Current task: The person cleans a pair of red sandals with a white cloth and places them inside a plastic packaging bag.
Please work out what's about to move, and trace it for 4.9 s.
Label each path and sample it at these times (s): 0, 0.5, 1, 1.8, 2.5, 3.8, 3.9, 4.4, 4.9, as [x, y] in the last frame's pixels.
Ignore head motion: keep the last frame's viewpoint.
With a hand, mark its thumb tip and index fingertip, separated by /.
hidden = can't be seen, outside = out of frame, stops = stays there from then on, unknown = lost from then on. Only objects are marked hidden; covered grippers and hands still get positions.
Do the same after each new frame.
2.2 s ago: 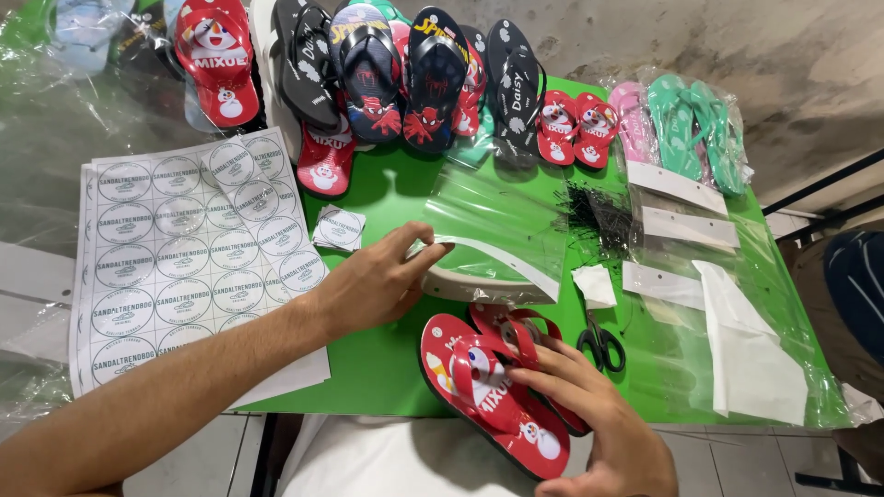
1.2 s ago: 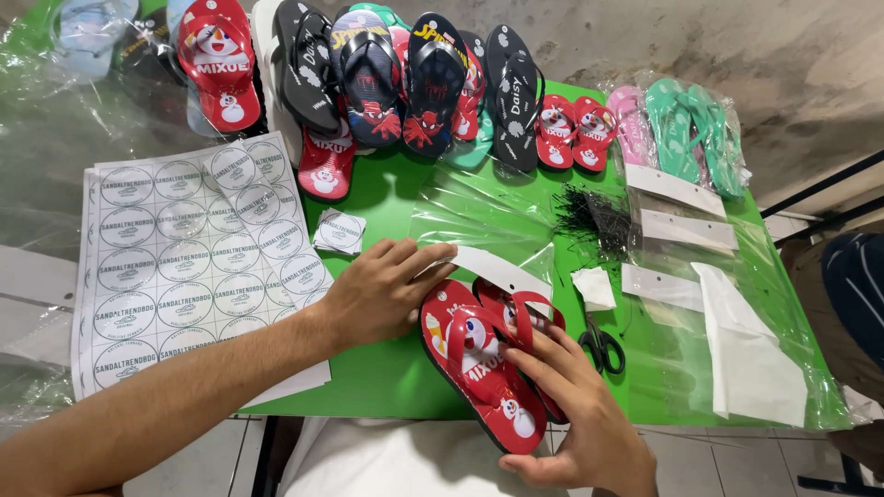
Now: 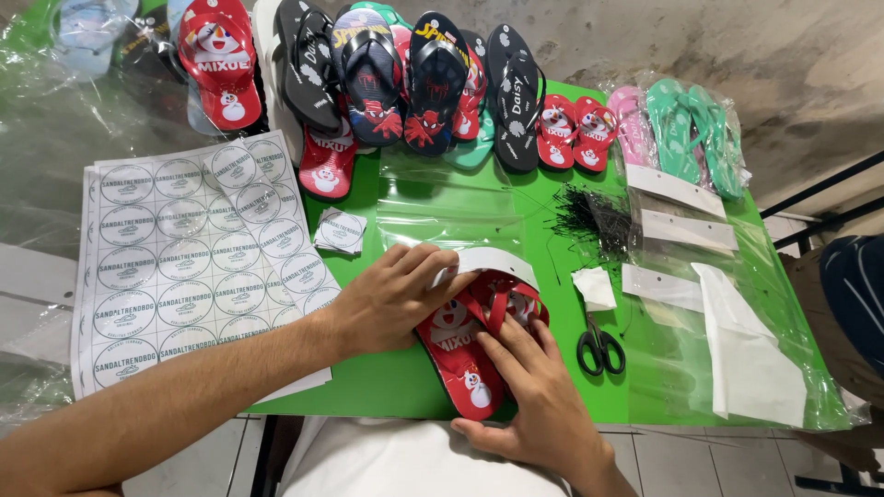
pair of red Mixue sandals: [479, 335] [481, 325] [469, 312] [471, 300] [468, 291] [496, 281] stops
clear plastic bag with white header: [453, 228] [445, 241] [451, 250] [452, 265] [461, 277] [502, 256] [503, 258] [495, 276] [489, 275]
left hand: [431, 301]/[472, 271] [442, 305]/[481, 286] [459, 324]/[490, 306] [452, 317]/[497, 308] [468, 343]/[507, 349] [439, 325]/[419, 325] [441, 328]/[423, 324] [444, 371]/[432, 358] [457, 357]/[456, 345]
right hand: [452, 424]/[477, 334] [455, 409]/[484, 325] [440, 392]/[467, 311] [455, 386]/[487, 315] [464, 384]/[478, 308] [469, 352]/[496, 330] [465, 352]/[492, 317] [478, 341]/[487, 276] [465, 351]/[477, 280]

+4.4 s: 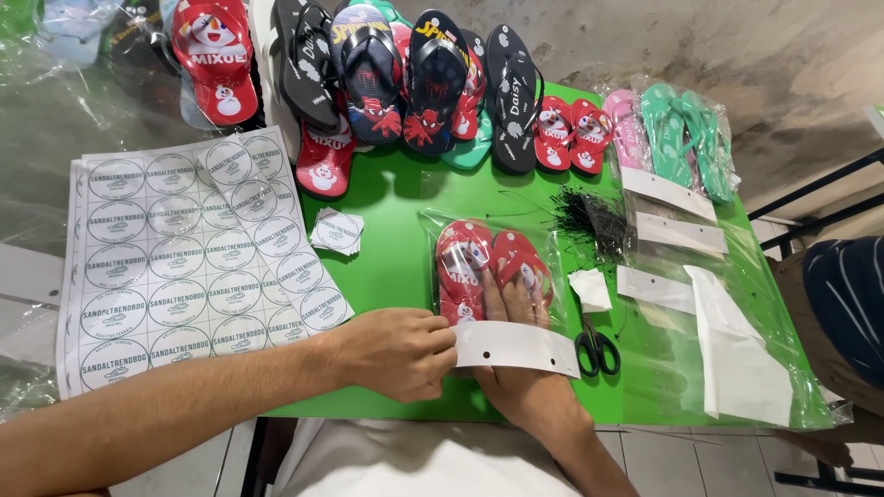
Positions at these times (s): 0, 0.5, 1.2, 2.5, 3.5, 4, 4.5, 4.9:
pair of red Mixue sandals: [492, 280] [493, 277] [504, 259] [495, 265] [508, 264] [487, 267] [478, 275] [475, 275]
clear plastic bag with white header: [495, 279] [490, 278] [503, 284] [494, 293] [505, 298] [494, 308] [489, 315] [489, 315]
left hand: [442, 374]/[431, 360] [458, 360]/[457, 349] [471, 383]/[502, 372] [442, 290]/[449, 231] [450, 302]/[455, 248] [435, 252]/[425, 230] stops
right hand: [477, 343]/[487, 279] [463, 354]/[476, 282] [456, 319]/[501, 254] [450, 332]/[472, 267] [465, 317]/[490, 261] [457, 326]/[472, 270] [448, 354]/[452, 286] [463, 364]/[465, 278]

